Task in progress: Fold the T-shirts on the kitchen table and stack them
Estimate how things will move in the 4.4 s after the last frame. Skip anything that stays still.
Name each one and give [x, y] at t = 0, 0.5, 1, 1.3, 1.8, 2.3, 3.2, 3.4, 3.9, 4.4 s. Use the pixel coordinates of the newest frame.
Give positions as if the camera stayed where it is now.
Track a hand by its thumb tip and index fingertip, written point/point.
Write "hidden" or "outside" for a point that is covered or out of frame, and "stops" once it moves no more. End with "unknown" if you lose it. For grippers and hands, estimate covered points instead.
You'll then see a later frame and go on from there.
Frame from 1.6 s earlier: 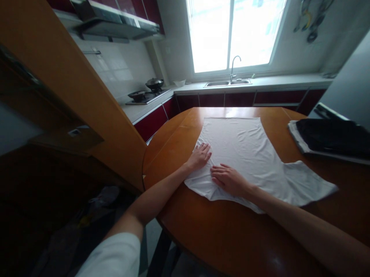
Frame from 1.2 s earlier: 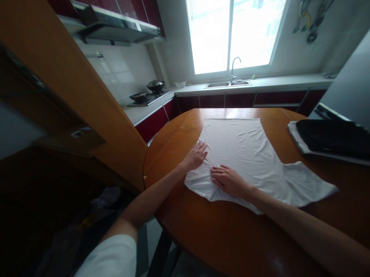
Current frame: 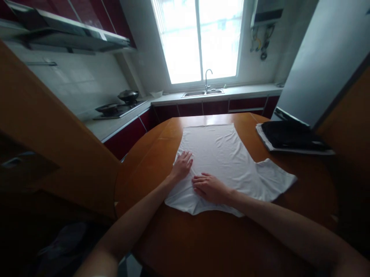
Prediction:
left hand: [192, 160]/[193, 154] [193, 161]/[193, 155] [193, 160]/[192, 155] [193, 161]/[193, 155] [193, 161]/[193, 155] [194, 160]/[195, 153] [233, 172]/[232, 173] [238, 159]/[239, 157] [233, 152]/[233, 150] [195, 164]/[195, 157]
right hand: [195, 190]/[195, 193] [231, 159]/[229, 157] [290, 175]/[292, 173] [288, 174]/[290, 175] [265, 158]/[264, 155] [253, 149]/[250, 150] [248, 152]/[245, 156] [249, 152]/[245, 156] [245, 159]/[244, 156] [231, 167]/[236, 156]

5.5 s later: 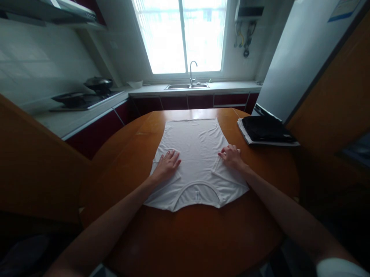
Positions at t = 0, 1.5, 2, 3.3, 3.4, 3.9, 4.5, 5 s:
left hand: [179, 161]/[179, 154] [176, 159]/[173, 151] [177, 160]/[174, 153] [178, 159]/[176, 152] [177, 159]/[177, 151] [153, 212]/[160, 206] [156, 208]/[159, 204] [155, 206]/[158, 205]
right hand: [219, 154]/[221, 155] [214, 162]/[220, 152] [214, 161]/[220, 152] [215, 161]/[219, 151] [215, 160]/[217, 150] [237, 201]/[232, 195] [238, 196]/[231, 191] [237, 197]/[231, 196]

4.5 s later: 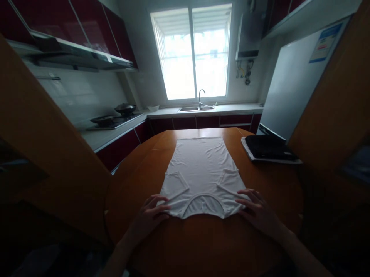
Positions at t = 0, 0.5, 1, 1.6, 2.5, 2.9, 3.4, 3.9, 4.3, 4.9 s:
white T-shirt: [201, 174] [201, 173] [201, 173] [201, 173] [201, 172] [201, 167] [201, 164] stops
left hand: [167, 214]/[170, 210] [167, 212]/[169, 212] [167, 210]/[169, 210] [165, 210]/[168, 212] [164, 205]/[167, 208] [168, 179]/[169, 183] [174, 163]/[174, 165] [177, 161]/[177, 163] [177, 162]/[178, 163] [193, 171]/[192, 163]
right hand: [242, 209]/[236, 203] [241, 210]/[236, 208] [241, 210]/[236, 207] [242, 208]/[238, 209] [251, 199]/[246, 202] [236, 169]/[234, 173] [227, 158]/[227, 161] [226, 157]/[225, 160] [226, 158]/[225, 160] [211, 166]/[213, 159]

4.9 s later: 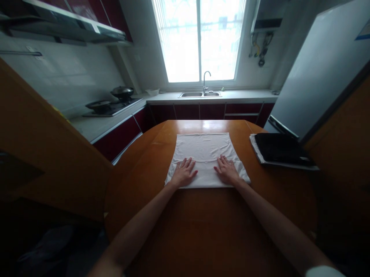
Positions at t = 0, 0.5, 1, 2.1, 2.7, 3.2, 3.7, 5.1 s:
white T-shirt: [206, 162] [206, 162] [206, 164] [206, 188] [206, 187] [206, 186] [206, 186] [207, 203]
left hand: [197, 172]/[195, 162] [190, 173]/[189, 164] [170, 189]/[176, 187] [170, 191]/[168, 191] [168, 182]/[168, 182] [193, 191]/[195, 182] [191, 190]/[190, 177] [151, 216]/[151, 220]
right hand: [216, 167]/[218, 158] [230, 167]/[229, 159] [241, 186]/[238, 185] [245, 188]/[247, 192] [245, 179]/[245, 181] [222, 188]/[219, 179] [221, 189]/[221, 176] [264, 205]/[263, 209]

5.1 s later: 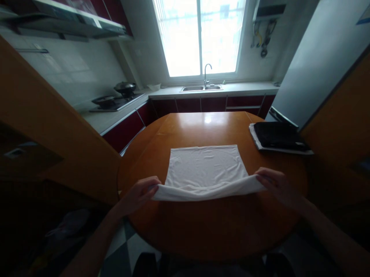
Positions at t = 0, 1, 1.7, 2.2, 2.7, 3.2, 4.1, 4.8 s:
white T-shirt: [206, 175] [206, 160] [204, 158] [204, 158] [205, 158] [205, 158] [223, 154] [226, 155]
left hand: [158, 187]/[159, 191] [180, 145]/[180, 143] [202, 157]/[201, 150] [186, 150]/[183, 144] unknown
right hand: [256, 177]/[255, 182] [231, 142]/[230, 142] [214, 154]/[215, 145] [224, 148]/[228, 142] [241, 139]/[239, 136] [199, 155]/[196, 156] [228, 144]/[226, 140] [236, 147]/[235, 144]

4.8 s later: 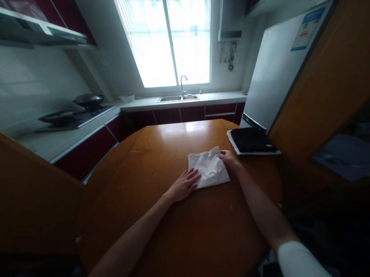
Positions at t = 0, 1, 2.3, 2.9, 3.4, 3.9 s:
white T-shirt: [209, 168] [209, 169] [207, 167] [210, 167] [233, 147] [251, 132]
left hand: [197, 185]/[202, 176] [209, 166]/[209, 158] [213, 171]/[213, 161] [202, 159]/[204, 154] [194, 156]/[193, 152] [194, 157]/[193, 154]
right hand: [217, 157]/[217, 153] [222, 168]/[223, 161] [220, 158]/[221, 158] [216, 156]/[220, 158] unknown

